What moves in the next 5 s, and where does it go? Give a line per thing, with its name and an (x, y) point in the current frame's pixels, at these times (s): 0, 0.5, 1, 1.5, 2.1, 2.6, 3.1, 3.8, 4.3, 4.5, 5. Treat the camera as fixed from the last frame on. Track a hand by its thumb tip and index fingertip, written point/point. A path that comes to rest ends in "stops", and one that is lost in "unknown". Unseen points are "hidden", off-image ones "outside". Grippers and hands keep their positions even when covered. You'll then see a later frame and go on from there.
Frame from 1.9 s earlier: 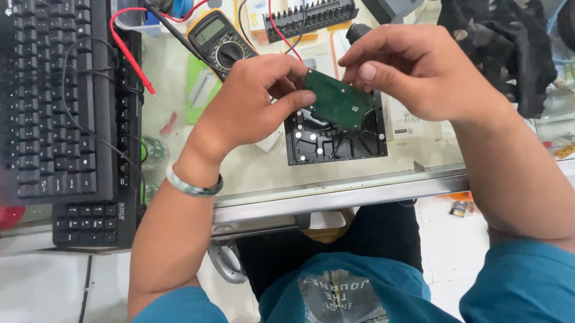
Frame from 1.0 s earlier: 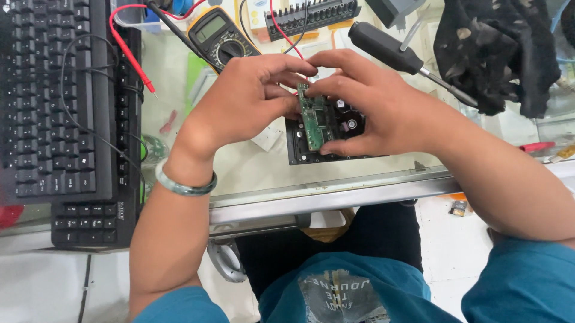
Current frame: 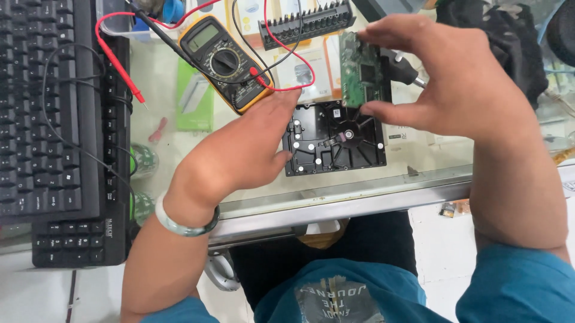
green circuit board: (362, 70) (324, 136) (333, 123) (325, 127) (342, 118) (316, 140) (316, 130) (329, 115) (301, 140) (302, 150) (304, 155)
black hard drive: (334, 137) (331, 153) stops
left hand: (287, 154)/(296, 92) (272, 124)/(288, 120) (301, 120)/(314, 90) (294, 103)/(305, 92) (283, 92)/(301, 72) (302, 117)/(314, 133) (292, 124)/(309, 107) (280, 96)/(285, 87) (274, 128)/(279, 124) (277, 137)/(281, 130) (278, 145)/(281, 131)
right hand: (366, 111)/(373, 30) (340, 167)/(331, 117) (353, 90)/(316, 125) (396, 118)/(321, 101) (343, 175)/(327, 75) (307, 183)/(305, 96) (354, 84)/(344, 80) (350, 92)/(342, 83) (330, 154)/(332, 151) (330, 160)/(334, 163) (329, 179)/(309, 133)

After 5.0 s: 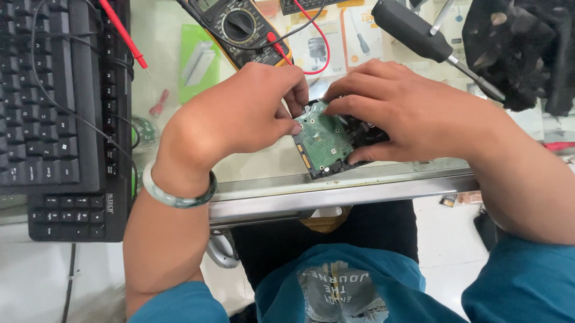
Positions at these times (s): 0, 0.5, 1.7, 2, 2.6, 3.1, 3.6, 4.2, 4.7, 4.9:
green circuit board: (322, 137) (328, 139) (328, 142) (329, 144) (329, 143) (328, 142) (331, 142) (334, 144) stops
left hand: (294, 125)/(298, 109) (299, 119)/(303, 107) (302, 122)/(305, 112) (309, 131)/(305, 117) (311, 160)/(307, 120) (284, 123)/(295, 112) (301, 149)/(306, 119) (310, 156)/(338, 135) (316, 157)/(337, 139) (313, 157)/(337, 141)
right hand: (348, 164)/(329, 113) (351, 162)/(338, 116) (353, 165)/(336, 130) (351, 160)/(336, 134) (354, 156)/(337, 136) (352, 153)/(338, 137) (380, 129)/(362, 122) (379, 121)/(368, 123) (365, 140)/(348, 137) (366, 139)/(351, 137)

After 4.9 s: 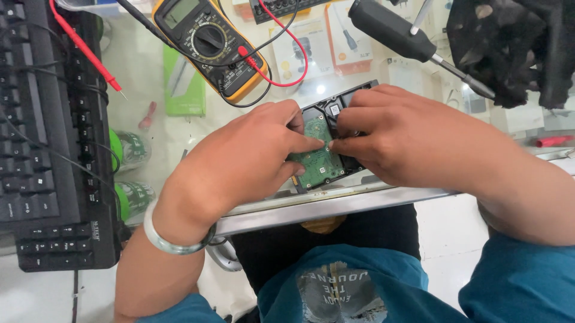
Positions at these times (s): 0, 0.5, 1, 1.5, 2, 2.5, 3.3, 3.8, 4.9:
green circuit board: (317, 155) (314, 158) (314, 163) (307, 162) (308, 154) stops
yellow multimeter with test leads: (209, 42) (209, 42) (209, 42) (209, 42) (209, 42) (209, 42) (209, 42) (202, 46) outside
left hand: (296, 169)/(320, 150) (307, 158)/(319, 149) (304, 150)/(311, 144) (301, 144)/(299, 136) (313, 125)/(324, 119) (23, 10)/outside (121, 92)/(125, 64) (125, 64)/(141, 67) (159, 52)/(184, 19)
right hand: (348, 148)/(332, 147) (343, 155)/(333, 156) (339, 151)/(341, 157) (327, 149)/(322, 153) (340, 140)/(329, 142) outside (399, 15)/outside (199, 123)/(233, 60) outside

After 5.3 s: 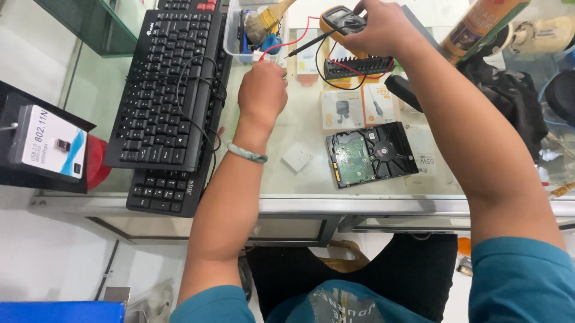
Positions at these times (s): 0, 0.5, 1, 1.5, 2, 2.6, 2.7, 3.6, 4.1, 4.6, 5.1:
black-handled screwdriver: (406, 92) (406, 92) (406, 92) (406, 92) (417, 101) (419, 106) (422, 109) (455, 80) (407, 123) (396, 131) (374, 146)
left hand: (278, 83)/(279, 92) (287, 79)/(284, 82) (280, 74)/(282, 82) (275, 89)/(281, 92) (283, 90)/(290, 95) (334, 81)/(337, 82) (343, 95)/(347, 97) (366, 126)/(372, 122) (377, 115)/(377, 86) (371, 114)/(375, 88) (355, 132)/(363, 104)
right hand: (348, 40)/(358, 16) (340, 49)/(340, 19) (420, 55)/(420, 34) (453, 76)/(445, 75) (432, 100)/(455, 96) (419, 118)/(428, 81) (425, 122)/(424, 82) (478, 41)/(448, 71) (395, 114)/(411, 105) (378, 118)/(398, 112) (387, 139)/(374, 134)

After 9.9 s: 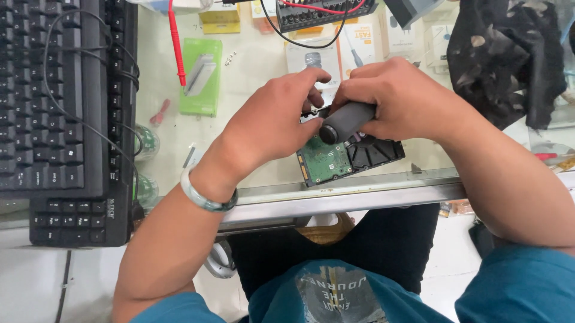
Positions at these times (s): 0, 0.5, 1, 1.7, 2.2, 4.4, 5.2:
black-handled screwdriver: (349, 121) (351, 126) (346, 120) (345, 127) (343, 123) (514, 9) (501, 45)
left hand: (319, 122)/(326, 81) (320, 123)/(326, 84) (315, 122)/(326, 83) (317, 123)/(324, 82) (316, 124)/(325, 82) outside (322, 121)/(326, 117)
right hand: (365, 119)/(340, 114) (360, 119)/(339, 118) (362, 118)/(338, 109) (358, 127)/(339, 114) (357, 127)/(339, 110) outside (548, 31)/(503, 5)

